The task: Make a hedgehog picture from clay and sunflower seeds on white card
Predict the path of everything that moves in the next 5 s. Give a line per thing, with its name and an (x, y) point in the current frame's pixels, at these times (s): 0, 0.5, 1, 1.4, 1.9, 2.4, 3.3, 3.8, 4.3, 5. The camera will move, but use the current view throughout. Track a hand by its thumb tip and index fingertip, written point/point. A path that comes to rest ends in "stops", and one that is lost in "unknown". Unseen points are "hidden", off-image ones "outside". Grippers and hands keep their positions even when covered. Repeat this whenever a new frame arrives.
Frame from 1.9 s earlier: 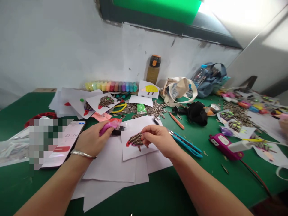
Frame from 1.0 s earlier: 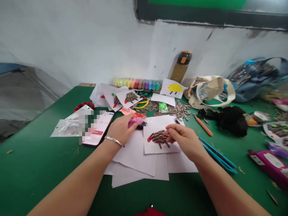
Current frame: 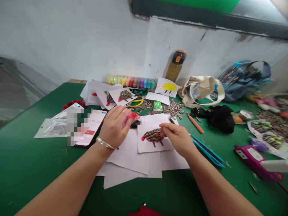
bag of pink clay: (128, 119) (121, 117) stops
bag of green clay: (158, 106) (158, 106) (158, 106) (158, 106) (158, 106) (158, 106) (157, 101) (149, 137) (148, 140) (148, 143)
left hand: (131, 118)/(132, 110) (151, 140)/(151, 134) (150, 142)/(150, 135) (149, 142)/(149, 136) (149, 142)/(149, 136) (148, 140)/(149, 136) (145, 132)/(145, 126) (154, 145)/(153, 129) (157, 146)/(155, 139) (159, 152)/(155, 148)
right hand: (163, 128)/(160, 128) (164, 128)/(161, 126) (162, 129)/(157, 129) (164, 132)/(158, 131) (165, 132)/(159, 131) (167, 128)/(161, 126) (163, 102)/(161, 103) (153, 135)/(150, 130) (157, 136)/(152, 137) (157, 140)/(153, 141)

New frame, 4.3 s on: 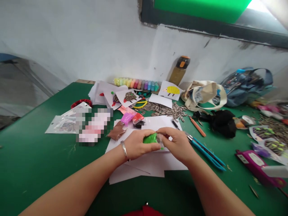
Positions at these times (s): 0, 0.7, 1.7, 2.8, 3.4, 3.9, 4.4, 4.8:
bag of green clay: (153, 140) (152, 143) (135, 121) (129, 119) stops
small green clay ball: hidden hidden (171, 126) (169, 127) (173, 126) (172, 127) (170, 126) (164, 129)
left hand: (161, 146)/(159, 139) (163, 151)/(158, 147) (142, 122)/(136, 113) (154, 126)/(153, 132) (152, 126)/(151, 134) (151, 126)/(150, 133) (150, 126)/(148, 132) (146, 121)/(143, 129)
right hand: (161, 136)/(156, 137) (161, 140)/(157, 141) (171, 127)/(172, 131) (170, 128)/(169, 126) (172, 126)/(173, 127) (170, 127)/(172, 129) (170, 128)/(169, 128) (165, 129)/(164, 132)

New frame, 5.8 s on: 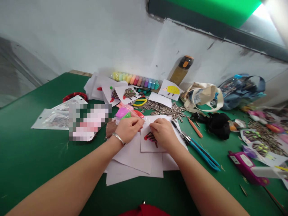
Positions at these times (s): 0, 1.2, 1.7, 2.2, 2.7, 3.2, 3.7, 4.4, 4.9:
bag of green clay: (127, 116) (127, 116) (127, 116) (131, 118) (133, 119) (145, 128) (148, 129) (147, 130) (148, 131)
left hand: (145, 120)/(144, 128) (146, 123)/(143, 131) (146, 124)/(144, 131) (135, 120)/(132, 107) (132, 119)/(134, 108) (147, 126)/(145, 110) (154, 129)/(151, 129) (155, 129)/(151, 132) (156, 127)/(153, 130)
right hand: (152, 127)/(150, 130) (158, 131)/(150, 131) (158, 130)/(151, 130) (166, 126)/(158, 124) (167, 125)/(159, 123) (158, 127)/(154, 128) (162, 124)/(159, 126) (158, 129)/(158, 128) (160, 132)/(157, 127)

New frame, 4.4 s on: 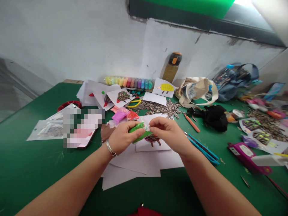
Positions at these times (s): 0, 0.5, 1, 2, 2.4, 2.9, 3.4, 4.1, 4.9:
bag of green clay: (140, 131) (140, 132) (139, 132) (128, 119) (127, 118) (127, 118) (126, 117) (122, 117) (123, 118)
tiny green clay piece: hidden hidden hidden (173, 113) (167, 116) (170, 114) (165, 118) (163, 130) (160, 134)
left hand: (146, 129)/(144, 133) (146, 127)/(145, 131) (146, 126)/(144, 131) (133, 115)/(132, 117) (130, 115)/(129, 116) (130, 116)/(129, 116) (130, 117)/(128, 116) (129, 117)/(126, 115) (129, 117)/(125, 121)
right hand: (150, 129)/(150, 128) (151, 132)/(147, 127) (149, 136)/(149, 137) (174, 111)/(176, 114) (169, 116)/(170, 114) (169, 111)/(170, 117) (164, 118)/(168, 122) (165, 132)/(163, 131) (162, 135)/(159, 134)

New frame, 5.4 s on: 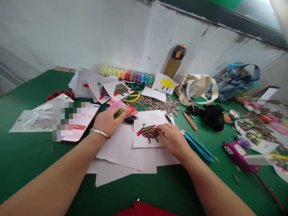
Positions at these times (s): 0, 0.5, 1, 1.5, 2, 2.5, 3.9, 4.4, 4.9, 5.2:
hedgehog picture card: (148, 131) (148, 131) (148, 131) (148, 131) (151, 131) (154, 129) (124, 102) (15, 92) (33, 98) (33, 98)
bag of green clay: (120, 112) (120, 113) (120, 113) (120, 113) (119, 111) (123, 116) (105, 119) stops
small green clay ball: (144, 124) (144, 124) (144, 124) (144, 124) (144, 124) (145, 123) (114, 92) outside (22, 101) (22, 101)
left hand: (126, 112)/(122, 116) (127, 113)/(122, 116) (126, 113)/(123, 115) (127, 113)/(123, 110) (123, 111)/(119, 104) (129, 113)/(127, 102) (111, 99)/(109, 102) outside/(5, 97) unknown
right hand: (160, 131)/(155, 129) (161, 132)/(155, 130) (162, 130)/(156, 128) (170, 128)/(165, 126) (165, 126)/(161, 127) (165, 124)/(165, 121) (167, 122)/(161, 125) (164, 123)/(159, 126) (163, 124)/(158, 127) (161, 126)/(157, 128)

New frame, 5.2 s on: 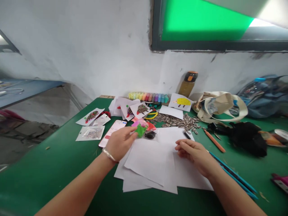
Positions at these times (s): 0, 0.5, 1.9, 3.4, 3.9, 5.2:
black pen: (187, 136) (187, 136) (187, 136) (187, 136) (187, 136) (175, 148)
white paper sheets: (147, 160) (147, 160) (160, 153) (158, 151) stops
left hand: (136, 132)/(137, 128) (151, 134)/(148, 120) (171, 156)/(169, 141) (172, 170)/(173, 155) (174, 171)/(174, 155) (180, 178)/(177, 158)
right hand: (180, 141)/(176, 143) (177, 142)/(174, 144) (181, 140)/(175, 134) (186, 141)/(183, 137) (195, 141)/(187, 131) (175, 150)/(169, 144)

